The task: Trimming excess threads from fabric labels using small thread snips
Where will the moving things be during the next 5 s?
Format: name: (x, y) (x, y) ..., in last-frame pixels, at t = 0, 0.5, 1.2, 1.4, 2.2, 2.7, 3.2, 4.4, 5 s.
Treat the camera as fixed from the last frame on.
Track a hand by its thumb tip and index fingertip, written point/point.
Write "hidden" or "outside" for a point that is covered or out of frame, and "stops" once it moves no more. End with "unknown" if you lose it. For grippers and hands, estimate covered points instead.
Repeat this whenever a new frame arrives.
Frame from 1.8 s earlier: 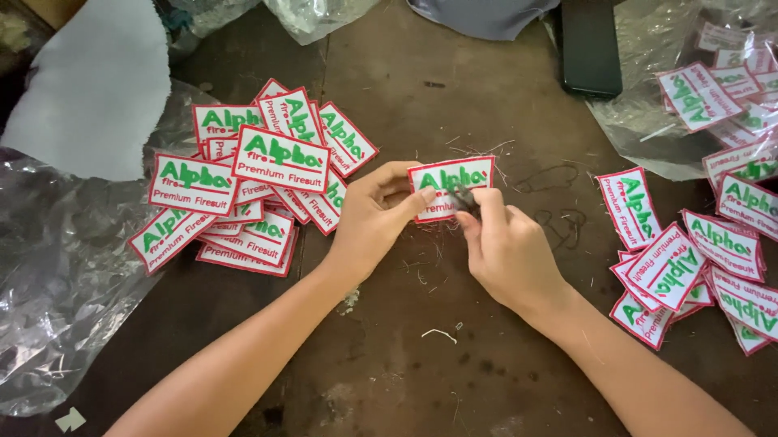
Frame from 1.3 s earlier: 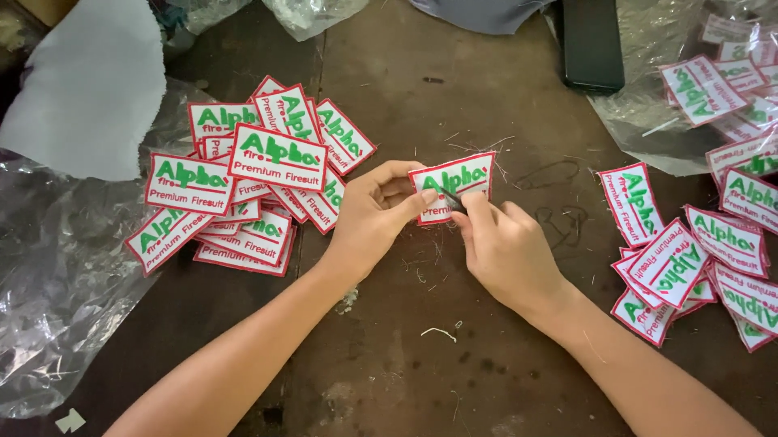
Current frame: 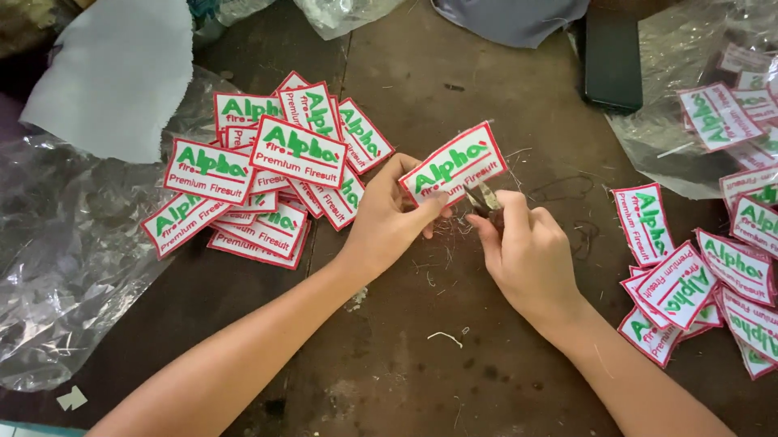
white Alpha fabric label with red border: (453, 168) (458, 171) (462, 178) (458, 192) (432, 174) (434, 176) (439, 164) (446, 172) (428, 150)
small thread snips with yellow handle: (486, 203) (485, 205) (543, 207) (543, 212) (489, 198) (490, 197) (503, 195) (495, 198) (482, 204)
left hand: (443, 198)/(433, 181) (446, 203)/(436, 180) (443, 198)/(437, 175) (462, 215)/(455, 178) (445, 189)/(444, 175) (447, 191)/(445, 173) (436, 189)/(431, 179) (460, 198)/(461, 182) (446, 184)/(446, 170)
right hand: (473, 220)/(496, 205) (478, 218)/(495, 210) (511, 200)/(514, 187) (509, 205)/(498, 206) (483, 213)/(503, 195) (480, 214)/(497, 203) (490, 206)/(514, 195) (485, 209)/(504, 193) (480, 217)/(496, 211)

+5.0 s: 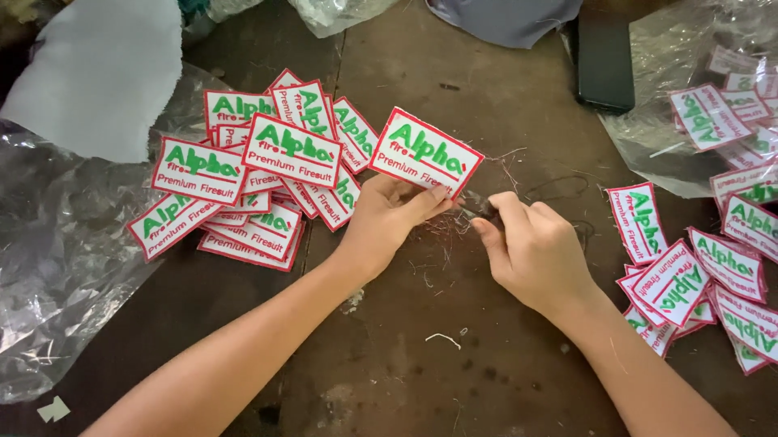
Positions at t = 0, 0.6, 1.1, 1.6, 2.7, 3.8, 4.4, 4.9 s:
white Alpha fabric label with red border: (425, 154) (433, 156) (432, 154) (436, 156) (433, 158) (433, 162) (430, 164) (434, 172)
small thread snips with yellow handle: (480, 209) (475, 212) (468, 214) (495, 197) (486, 201) stops
left hand: (444, 189)/(444, 175) (448, 194)/(449, 181) (449, 192)/(446, 180) (451, 192)/(447, 179) (449, 194)/(446, 179) (453, 196)/(446, 181) (451, 198)/(443, 176) (455, 205)/(446, 182)
right hand: (478, 222)/(494, 216) (473, 224)/(490, 218) (473, 228)/(487, 221) (484, 211)/(509, 198) (476, 213)/(499, 204) (484, 212)/(497, 216) (481, 215)/(505, 201) (479, 212)/(504, 196)

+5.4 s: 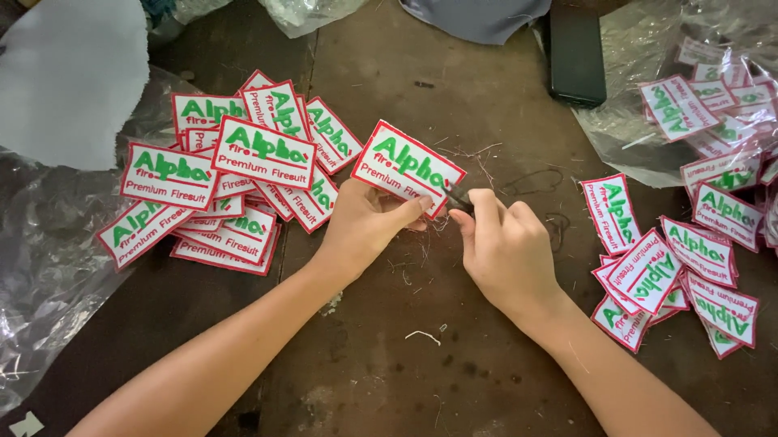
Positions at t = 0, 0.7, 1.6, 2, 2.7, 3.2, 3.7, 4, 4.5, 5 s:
white Alpha fabric label with red border: (408, 169) (406, 171) (437, 196) (442, 201) (458, 190) (455, 188) (450, 190) (448, 189) (449, 197) (350, 192)
small thread snips with yellow handle: (462, 203) (464, 201) (505, 203) (472, 201) (464, 210) (461, 209) (455, 213) (456, 210) (463, 213) (463, 200)
left hand: (428, 201)/(416, 176) (428, 201)/(419, 175) (413, 179)/(422, 183) (425, 197)/(427, 178) (435, 203)/(437, 184) (437, 206)/(440, 186) (440, 206)/(444, 185) (442, 202)/(439, 202) (440, 194)/(444, 185) (345, 181)/(342, 132)
right hand: (454, 214)/(473, 205) (457, 217)/(475, 211) (480, 190)/(480, 206) (459, 208)/(480, 189) (452, 221)/(477, 211) (447, 223)/(472, 215) (443, 228)/(468, 216) (448, 225)/(465, 211) (457, 225)/(468, 213) (461, 216)/(467, 202)

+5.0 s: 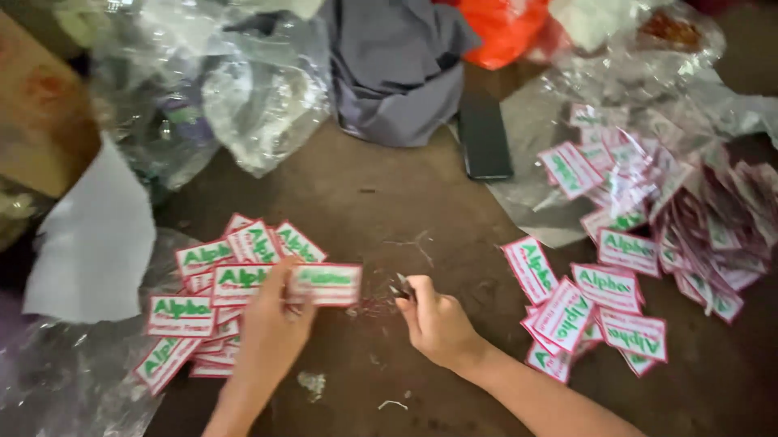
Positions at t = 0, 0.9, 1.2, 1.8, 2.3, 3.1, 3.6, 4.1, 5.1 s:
white Alpha fabric label with red border: (323, 284) (301, 295) stops
white Alpha fabric label with red border: (530, 269) (542, 288) (540, 282) (440, 235) (374, 219) (390, 221) (386, 215) (374, 214) (387, 206)
small thread snips with yellow handle: (404, 289) hidden hidden (399, 292) (445, 250) (447, 221) (449, 220) (455, 216) (433, 234)
left hand: (308, 297)/(299, 262) (532, 279)/(531, 250) (530, 269)/(530, 244) (430, 236)/(418, 237) (372, 218)/(367, 226) (362, 214)/(380, 226) (386, 227)/(380, 212) (382, 223)/(373, 215) (365, 210)/(381, 206)
right hand: (403, 302)/(407, 289) (397, 306)/(410, 320) (393, 310)/(393, 306) (392, 305)/(406, 291) (432, 255)/(435, 257) (416, 216)/(419, 212) (417, 213)/(420, 213) (436, 206)/(426, 213) (417, 219)/(417, 223)

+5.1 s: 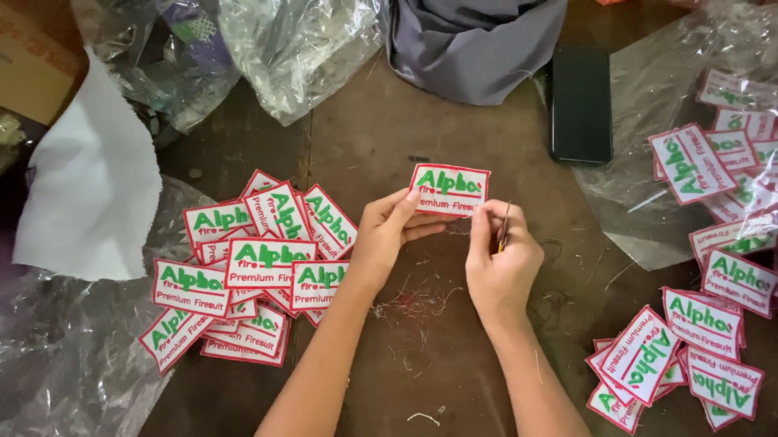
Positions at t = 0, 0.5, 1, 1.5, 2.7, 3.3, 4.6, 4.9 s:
white Alpha fabric label with red border: (449, 191) (450, 190) (459, 201) (452, 186) (442, 180) (437, 178) (439, 179) (444, 182)
small thread snips with yellow handle: (502, 233) (590, 217) (536, 209) (552, 211) (461, 204) (451, 209) (494, 193) (485, 198)
left hand: (419, 192)/(437, 186) (418, 190)/(435, 182) (426, 194)/(444, 189) (420, 185)/(438, 181) (443, 202)/(442, 195) (434, 203)/(430, 190) (434, 199)/(428, 185) (438, 197)/(431, 186)
right hand: (483, 210)/(482, 214) (572, 201)/(552, 214) (507, 193)/(495, 202) (529, 189)/(543, 188) (462, 217)/(465, 210) (450, 219)/(459, 208) (489, 207)/(493, 195) (466, 207)/(489, 199)

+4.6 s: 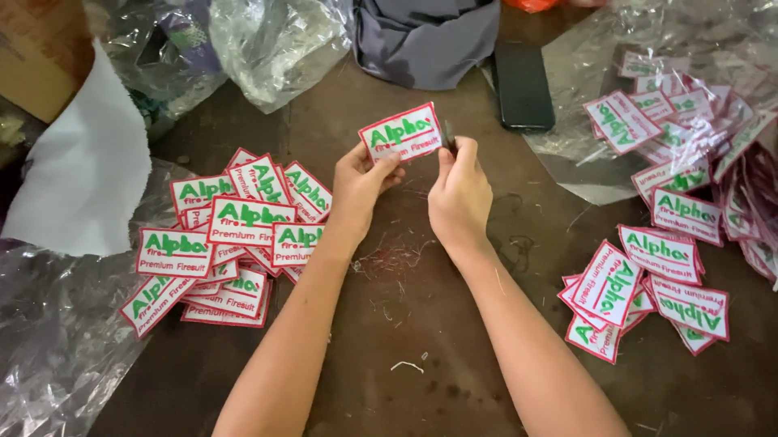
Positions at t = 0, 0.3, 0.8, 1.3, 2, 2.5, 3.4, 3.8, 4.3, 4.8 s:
white Alpha fabric label with red border: (401, 135) (407, 140) (399, 137) (401, 134) (399, 139) (409, 140) (397, 129) (407, 131) (409, 130) (427, 141)
small thread snips with yellow handle: (450, 141) (441, 140) (419, 154) (414, 158) (426, 160) (424, 161) (418, 167) (418, 166) (421, 161) (484, 156)
left hand: (398, 151)/(393, 144) (402, 152)/(396, 146) (385, 140)/(388, 141) (390, 142)/(397, 146) (389, 140)/(400, 150) (400, 146)/(407, 159) (384, 141)/(390, 140) (396, 146)/(399, 146) (391, 144)/(395, 144) (420, 161)/(415, 151)
right hand: (447, 151)/(450, 145) (425, 150)/(445, 141) (410, 166)/(429, 150) (403, 169)/(421, 158) (419, 168)/(432, 158) (414, 169)/(428, 163) (410, 175)/(421, 171) (414, 176)/(422, 173) (416, 170)/(424, 170) (444, 143)/(449, 165)

